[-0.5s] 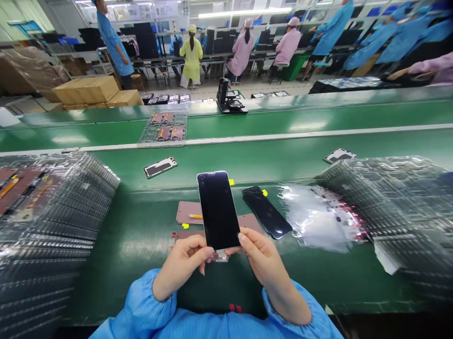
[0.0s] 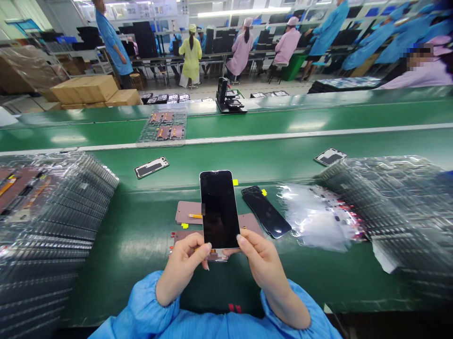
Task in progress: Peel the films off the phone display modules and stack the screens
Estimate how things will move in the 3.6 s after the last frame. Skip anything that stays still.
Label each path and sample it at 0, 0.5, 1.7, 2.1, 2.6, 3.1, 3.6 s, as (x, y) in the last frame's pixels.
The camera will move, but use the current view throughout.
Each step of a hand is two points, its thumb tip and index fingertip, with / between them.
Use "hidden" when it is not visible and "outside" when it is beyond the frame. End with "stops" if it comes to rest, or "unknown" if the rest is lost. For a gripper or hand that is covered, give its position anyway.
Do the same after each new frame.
black phone screen in silver frame: (219, 209) (214, 214) (204, 155) stops
white and black phone frame: (151, 168) (151, 168) (126, 165) (137, 156) (131, 209) (126, 218) (126, 218)
pink-backed display module: (197, 244) (197, 244) (197, 244) (197, 244) (197, 244) (197, 245) (200, 225)
left hand: (210, 243)/(205, 261) (198, 230)/(209, 219) (133, 165)/(129, 160) (140, 159)/(132, 152) (133, 216)/(120, 209) (158, 230)/(155, 222) (175, 234)/(172, 233)
right hand: (237, 235)/(226, 238) (235, 234)/(225, 239) (242, 162)/(241, 157) (204, 252)/(200, 246) (230, 228)/(225, 218) (201, 243)/(199, 227) (220, 245)/(208, 230)

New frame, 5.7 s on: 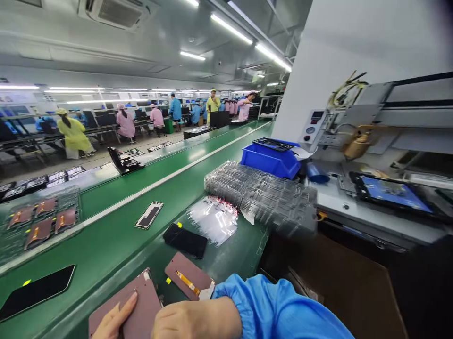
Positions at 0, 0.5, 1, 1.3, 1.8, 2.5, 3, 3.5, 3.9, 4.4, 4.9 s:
white and black phone frame: (149, 215) (149, 215) (149, 215) (149, 215) (112, 240) outside hidden hidden outside outside outside
pink-backed display module: (127, 309) (141, 289) (150, 279) (184, 267) (183, 250) (173, 285) (155, 335) outside outside outside outside
clear protective film: (150, 303) (220, 209) (208, 215) hidden hidden hidden hidden hidden hidden hidden hidden
right hand: outside (220, 192)/(220, 190) (202, 210)/(202, 212) (179, 239)/(161, 271) (183, 223)/(165, 241) (181, 295)/(159, 259) outside/(137, 318) outside/(136, 326) outside/(130, 337) outside outside

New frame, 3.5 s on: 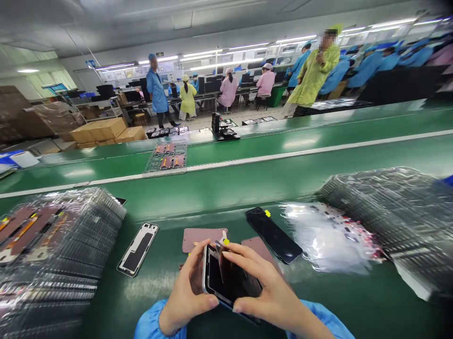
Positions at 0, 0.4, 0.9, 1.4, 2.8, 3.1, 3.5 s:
pink-backed display module: (237, 280) (230, 277) (229, 278) (233, 280) (220, 240) (224, 234) (225, 233)
left hand: (213, 300)/(209, 241) (221, 302)/(212, 241) (224, 300)/(213, 242) (226, 308)/(216, 244) (207, 254)/(224, 251) (228, 275)/(222, 296) (221, 269)/(219, 286)
right hand: (232, 310)/(224, 254) (224, 311)/(219, 257) (222, 312)/(219, 258) (224, 315)/(220, 263) (244, 259)/(232, 263) (247, 257)/(234, 259) (251, 254)/(231, 253)

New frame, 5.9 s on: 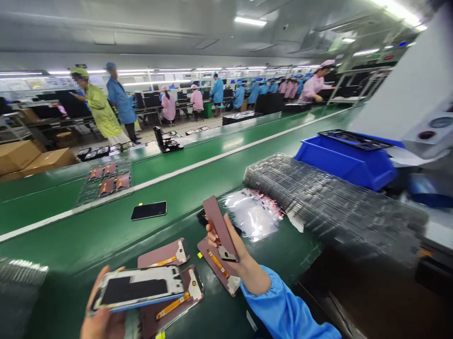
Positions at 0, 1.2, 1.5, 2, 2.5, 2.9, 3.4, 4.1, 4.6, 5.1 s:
white and black phone frame: (138, 288) (166, 313) (172, 315) (171, 315) (170, 316) (170, 317) (168, 318) hidden hidden hidden
pink-backed display module: (221, 229) (191, 295) (185, 304) (184, 304) (181, 305) (180, 309) (177, 311) (172, 311) (163, 285) (168, 261)
left hand: (112, 299)/(113, 271) (162, 329)/(160, 270) (169, 336)/(162, 271) (168, 333)/(163, 271) (170, 336)/(163, 271) outside/(160, 275) outside/(157, 276) (136, 288)/(158, 278) (146, 286)/(159, 282) (169, 314)/(173, 327)
right hand: (223, 216)/(203, 221) (190, 335)/(178, 280) outside/(175, 289) outside/(175, 290) outside/(173, 290) outside/(171, 294) outside/(168, 296) (183, 294)/(203, 308) (187, 306)/(178, 307) (190, 287)/(185, 292)

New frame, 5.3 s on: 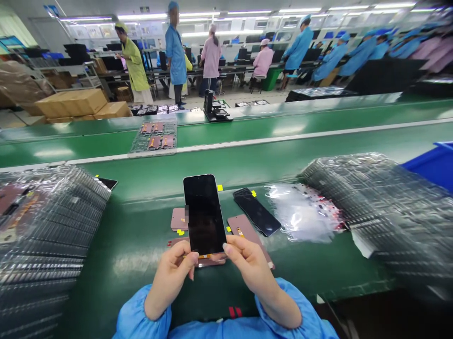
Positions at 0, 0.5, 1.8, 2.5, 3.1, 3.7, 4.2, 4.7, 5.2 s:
pink-backed display module: (205, 215) (207, 215) (201, 218) (205, 227) (207, 222) (206, 220) (206, 223) (183, 245) (184, 247)
left hand: (200, 252)/(194, 268) (199, 250)/(200, 264) (198, 251)/(195, 268) (194, 250)/(197, 270) (199, 259)/(198, 273) (197, 256)/(197, 268) (192, 257)/(198, 262) (164, 220)/(201, 232) (162, 222)/(205, 235)
right hand: (223, 244)/(216, 250) (222, 244)/(213, 243) (219, 249)/(211, 250) (222, 259)/(216, 257) (229, 254)/(217, 252) (223, 251)/(216, 256) (221, 253)/(215, 259) (209, 273)/(193, 292) (204, 281)/(209, 293)

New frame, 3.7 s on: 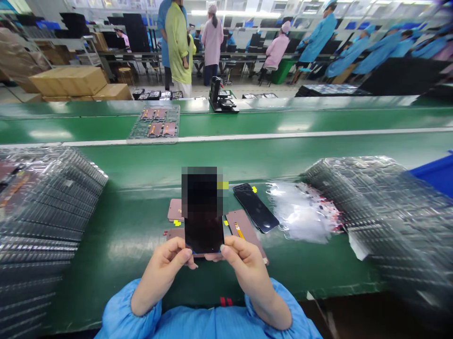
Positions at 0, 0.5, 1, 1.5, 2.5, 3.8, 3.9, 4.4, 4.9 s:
pink-backed display module: (204, 213) (203, 215) (178, 236) (179, 238) (184, 247) (171, 233) (171, 234) (162, 239) (176, 236)
left hand: (192, 248)/(191, 259) (188, 249)/(193, 254) (161, 209)/(198, 224) (158, 211)/(202, 227) (157, 225)/(205, 238) (139, 231)/(179, 209) (138, 233)/(178, 210) (126, 247)/(170, 215) (153, 222)/(188, 214)
right hand: (220, 245)/(211, 249) (217, 247)/(210, 252) (204, 266)/(186, 283) (198, 273)/(202, 284) (204, 277)/(212, 289) (188, 270)/(193, 285) (189, 269)/(196, 284) (190, 272)/(196, 286) (194, 265)/(184, 270)

